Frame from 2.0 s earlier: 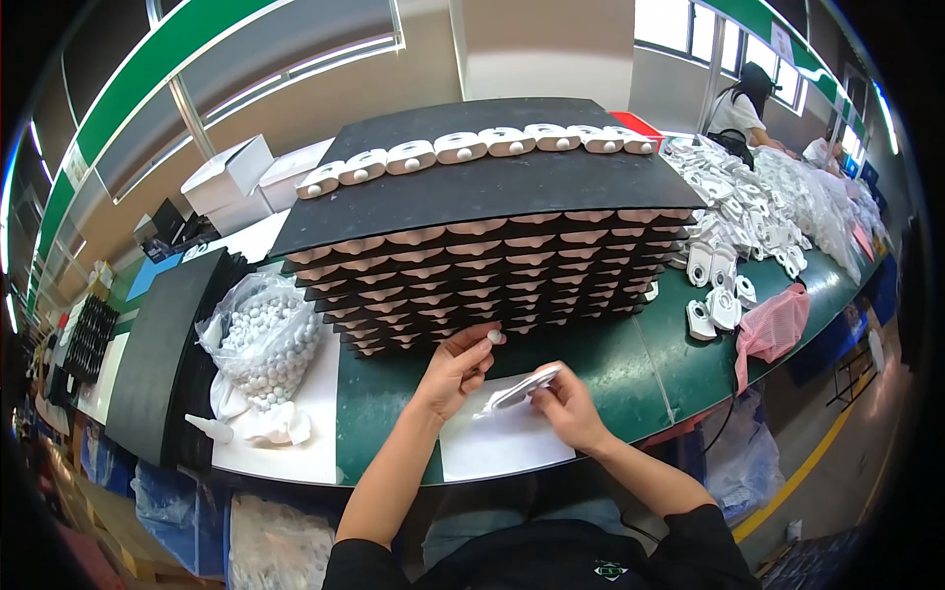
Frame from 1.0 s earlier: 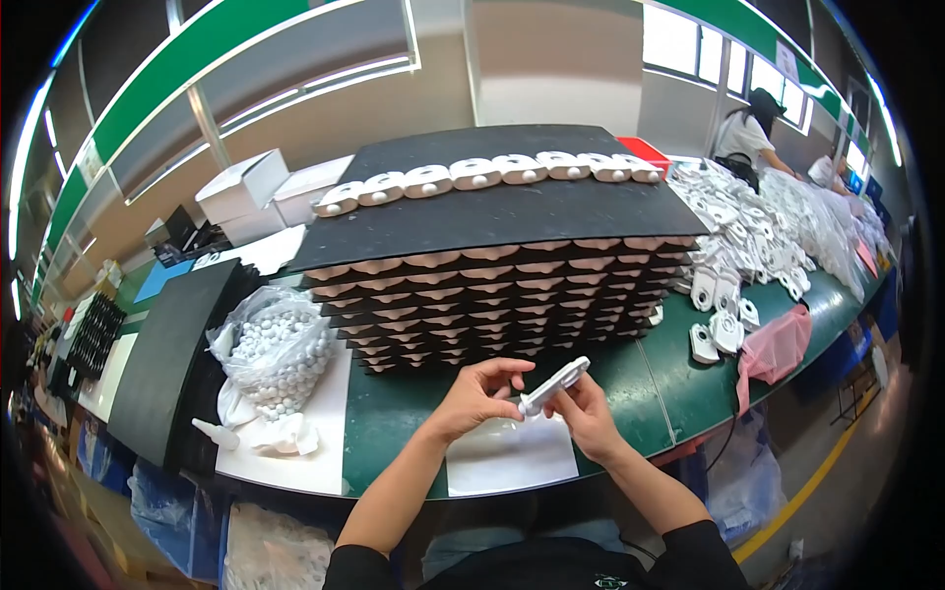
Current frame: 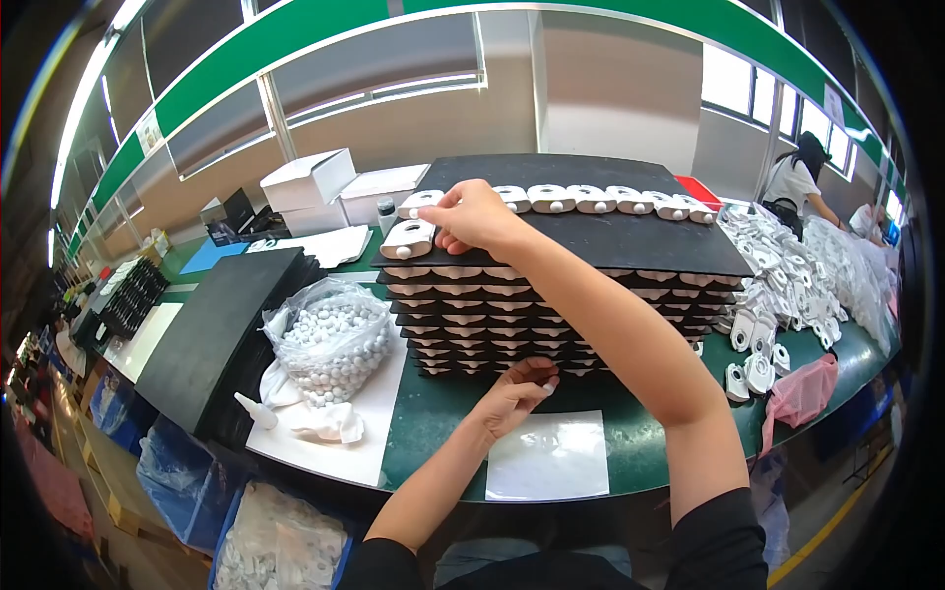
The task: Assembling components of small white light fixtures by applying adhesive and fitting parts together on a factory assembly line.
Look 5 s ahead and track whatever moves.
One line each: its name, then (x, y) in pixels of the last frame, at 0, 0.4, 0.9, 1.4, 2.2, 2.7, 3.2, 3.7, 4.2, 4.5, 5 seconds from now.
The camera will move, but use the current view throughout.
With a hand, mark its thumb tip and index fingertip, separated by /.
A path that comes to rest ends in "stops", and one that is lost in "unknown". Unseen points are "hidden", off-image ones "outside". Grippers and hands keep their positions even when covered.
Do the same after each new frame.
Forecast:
white plastic fixture housing: hidden hidden (700, 357) (687, 404) (564, 425) (559, 434) (604, 403) (613, 397) (612, 398) (601, 393) (509, 246)
small white round cap: (548, 388) (546, 378) (543, 370) (545, 370) (545, 367) (549, 365) (561, 379) (574, 401) (575, 404) (578, 414) (511, 293)
left hand: (543, 398)/(549, 368) (541, 367)/(550, 376) (538, 369)/(542, 365) (541, 375)/(545, 369) (542, 371)/(543, 369) (543, 369)/(549, 359) (557, 386)/(558, 376) (571, 407)/(575, 398) (573, 410)/(575, 400) (580, 423)/(572, 409) (568, 395)/(563, 380)
right hand: (426, 215)/(439, 222) (785, 251)/(786, 238) (711, 377)/(698, 361) (702, 416)/(690, 401) (578, 434)/(576, 427) (575, 442)/(575, 433) (601, 411)/(599, 405) (613, 402)/(607, 394) (611, 404)/(607, 396) (607, 406)/(601, 396) (543, 258)/(545, 217)

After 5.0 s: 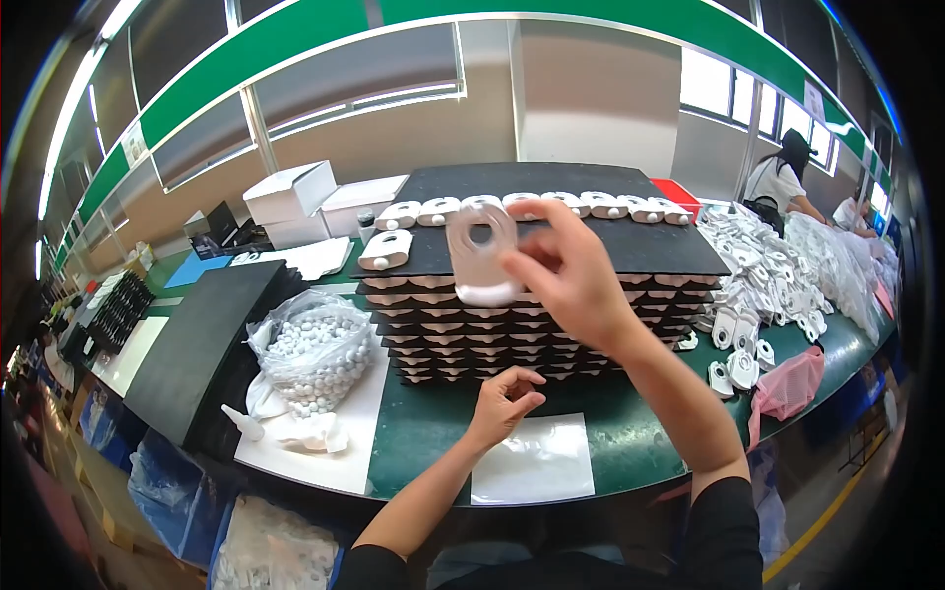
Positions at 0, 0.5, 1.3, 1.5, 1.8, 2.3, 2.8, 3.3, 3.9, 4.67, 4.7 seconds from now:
white plastic fixture housing: (483, 254) (436, 245) stops
white plastic fixture housing: hidden hidden hidden hidden (698, 352) (696, 353) (694, 375) (553, 427) (545, 436) (593, 403) (594, 403)
white plastic fixture housing: (721, 379) (721, 379) (721, 379) (700, 373) (697, 397) stops
small white round cap: (486, 299) (434, 258) stops
handful of small white round caps: hidden hidden hidden hidden hidden (281, 323) (516, 400) (508, 405) (501, 406) (523, 403) (523, 404)
left hand: (549, 399)/(544, 384) (545, 384)/(547, 384) (321, 327)/(289, 324) (338, 333)/(304, 325) (331, 326)/(319, 326) (280, 295)/(286, 297) (517, 386)/(529, 397) (525, 385)/(528, 375) (519, 380)/(525, 370) (548, 405)/(550, 394) (549, 406)/(553, 396)
right hand: (516, 264)/(518, 224) (473, 220)/(479, 213) (702, 376)/(726, 357) (681, 375)/(698, 354) (697, 370)/(706, 362) (699, 368)/(711, 354) (708, 386)/(706, 383) (565, 437)/(563, 432) (558, 441)/(558, 434) (592, 410)/(585, 401) (592, 410)/(586, 400)

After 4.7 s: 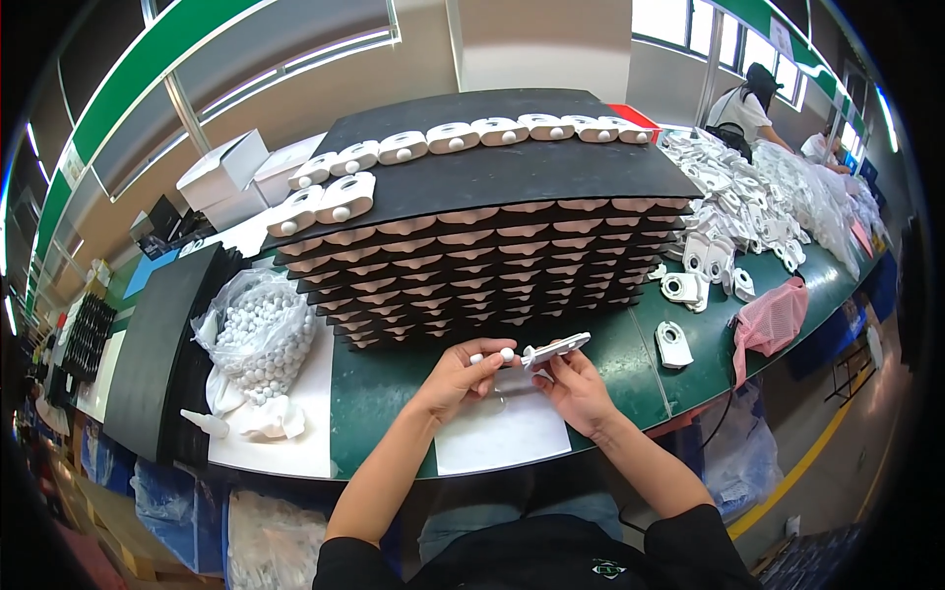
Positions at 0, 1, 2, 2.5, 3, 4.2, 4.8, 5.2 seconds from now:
white plastic fixture housing: (557, 350) (552, 350) (416, 167) (402, 184) stops
white plastic fixture housing: (673, 345) (673, 345) (673, 345) (673, 345) (673, 345) (504, 390) (550, 358) (552, 352)
handful of small white round caps: (477, 358) (473, 363) (452, 356) (455, 361) (459, 355) (471, 338) (470, 355) (474, 367)
left hand: (506, 359)/(509, 346) (510, 378)/(500, 364) (446, 316)/(468, 336) (450, 331)/(475, 327) (457, 325)/(465, 337) (471, 336)/(475, 326) (495, 351)/(493, 342) (511, 370)/(508, 360)
right hand: (556, 357)/(547, 347) (554, 357)/(544, 348) (437, 165)/(442, 144) (446, 137)/(444, 128) (673, 324)/(695, 321) (523, 396)/(522, 388) (550, 365)/(544, 356) (555, 358)/(548, 348)

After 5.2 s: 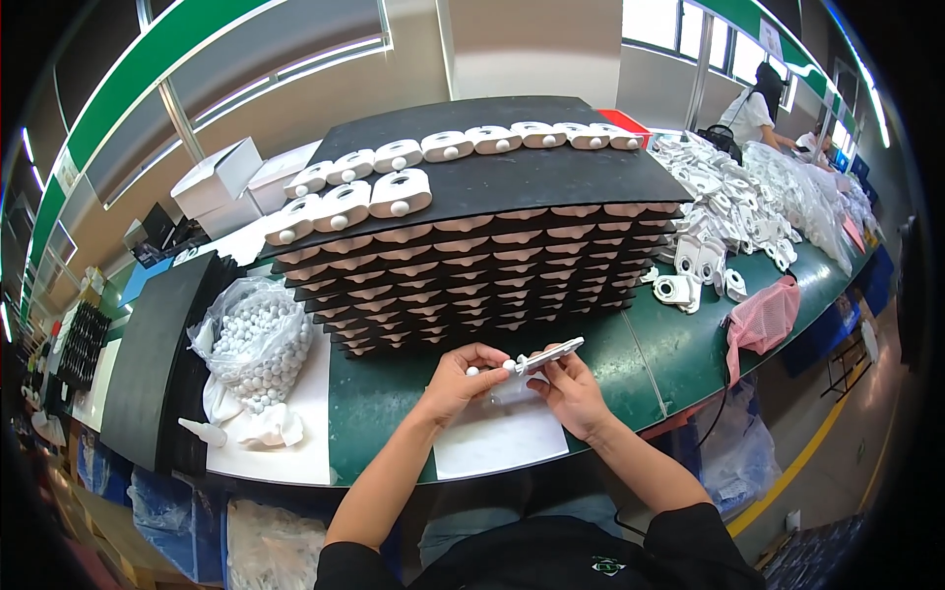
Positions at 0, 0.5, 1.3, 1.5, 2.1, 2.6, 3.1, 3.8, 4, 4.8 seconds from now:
white plastic fixture housing: (549, 355) (539, 358) (472, 176) (463, 180) stops
white plastic fixture housing: hidden hidden hidden hidden (664, 286) (643, 338) (647, 336) (502, 398) (507, 392) (554, 349)
handful of small white round caps: (472, 372) (464, 368) (450, 362) (451, 368) (454, 359) (456, 365) (467, 358) (468, 343) (469, 343) (465, 369)
left hand: (509, 374)/(505, 364) (520, 398)/(497, 384) (454, 340)/(462, 330) (457, 347)/(462, 328) (450, 327)/(470, 338) (465, 341)/(466, 338) (471, 344)/(474, 334) (468, 343)/(473, 335) (470, 344)/(475, 333) (506, 379)/(506, 358)
right hand: (552, 361)/(545, 351) (543, 369)/(535, 362) (483, 149)/(485, 156) (488, 149)/(492, 156) (668, 296)/(671, 278) (644, 352)/(641, 328) (657, 340)/(652, 327) (521, 399)/(519, 391) (525, 397)/(523, 390) (559, 358)/(549, 349)

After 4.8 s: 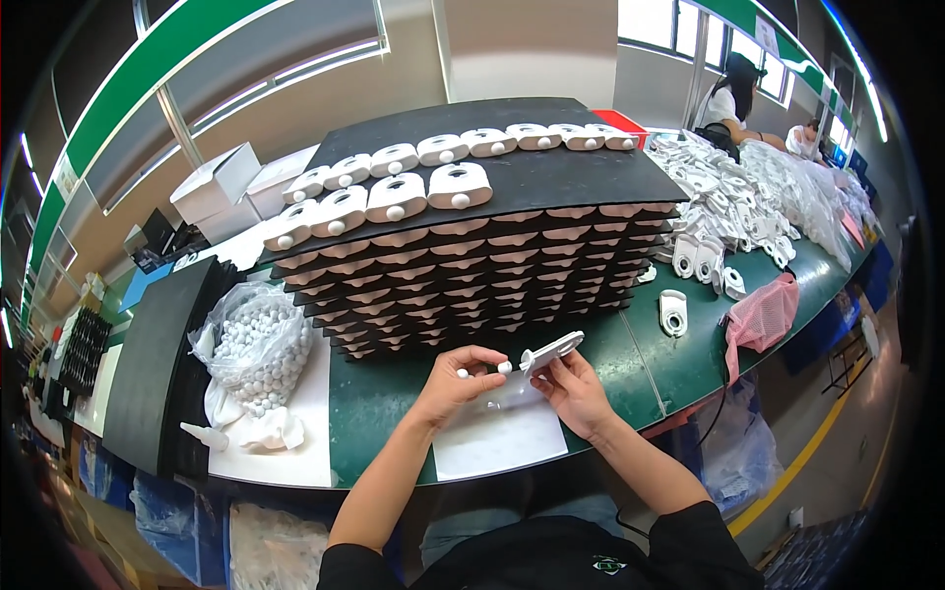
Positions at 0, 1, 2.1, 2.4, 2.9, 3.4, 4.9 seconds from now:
white plastic fixture housing: (552, 351) (535, 357) (516, 176) stops
white plastic fixture housing: (673, 313) (673, 313) (673, 313) (674, 315) (584, 351) (496, 400) (537, 357)
handful of small white round caps: (464, 372) (470, 373) (458, 359) (460, 354) (472, 346) (469, 344) hidden
left hand: (505, 381)/(505, 360) (515, 388)/(509, 346) (458, 334)/(468, 343) (458, 337)/(469, 339) (472, 345)/(473, 341) (469, 344)/(471, 339) (512, 396)/(509, 366)
right hand: (557, 360)/(547, 351) (551, 360)/(547, 353) (704, 178)/(701, 168) (679, 308)/(659, 302) (608, 355)/(604, 340) (518, 403)/(514, 395) (544, 368)/(535, 359)

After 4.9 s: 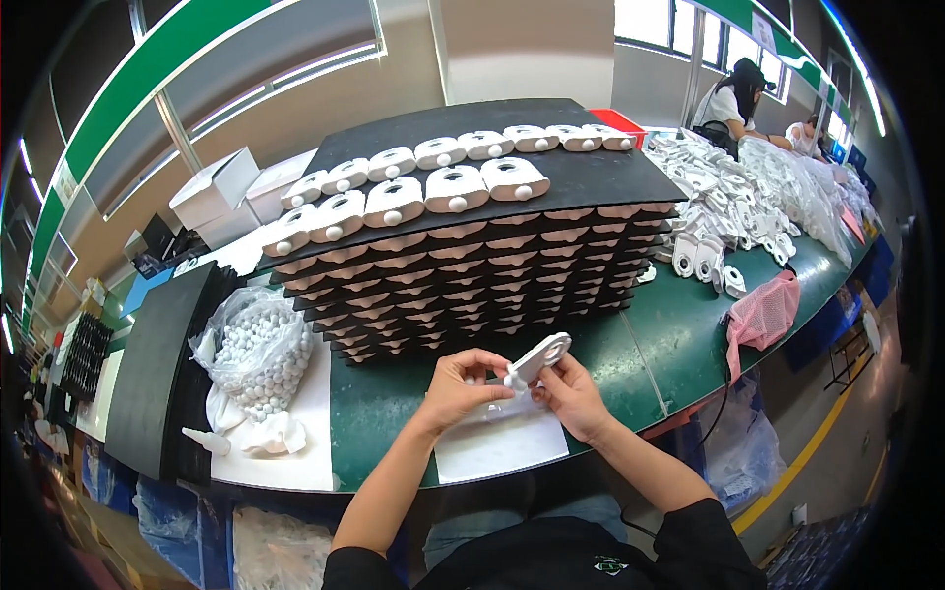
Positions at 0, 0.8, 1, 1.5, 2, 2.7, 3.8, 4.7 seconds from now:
white plastic fixture housing: (537, 360) (586, 146) (567, 172) stops
white plastic fixture housing: hidden hidden hidden hidden (635, 351) (614, 348) (506, 399) (544, 355)
handful of small white round caps: hidden (448, 375) (454, 373) (456, 362) (468, 357) (478, 352) (473, 345) hidden
left hand: (512, 398)/(510, 369) (464, 356)/(465, 333) (463, 372)/(464, 339) (449, 338)/(469, 355) (474, 356)/(473, 348) (476, 360)/(479, 347) (472, 351)/(476, 340) (509, 384)/(511, 366)
right hand: (545, 370)/(536, 361) (600, 141)/(596, 133) (586, 149)/(581, 149) (653, 286)/(650, 267) (643, 357)/(647, 351) (632, 332)/(609, 339) (521, 403)/(518, 392) (552, 361)/(545, 352)

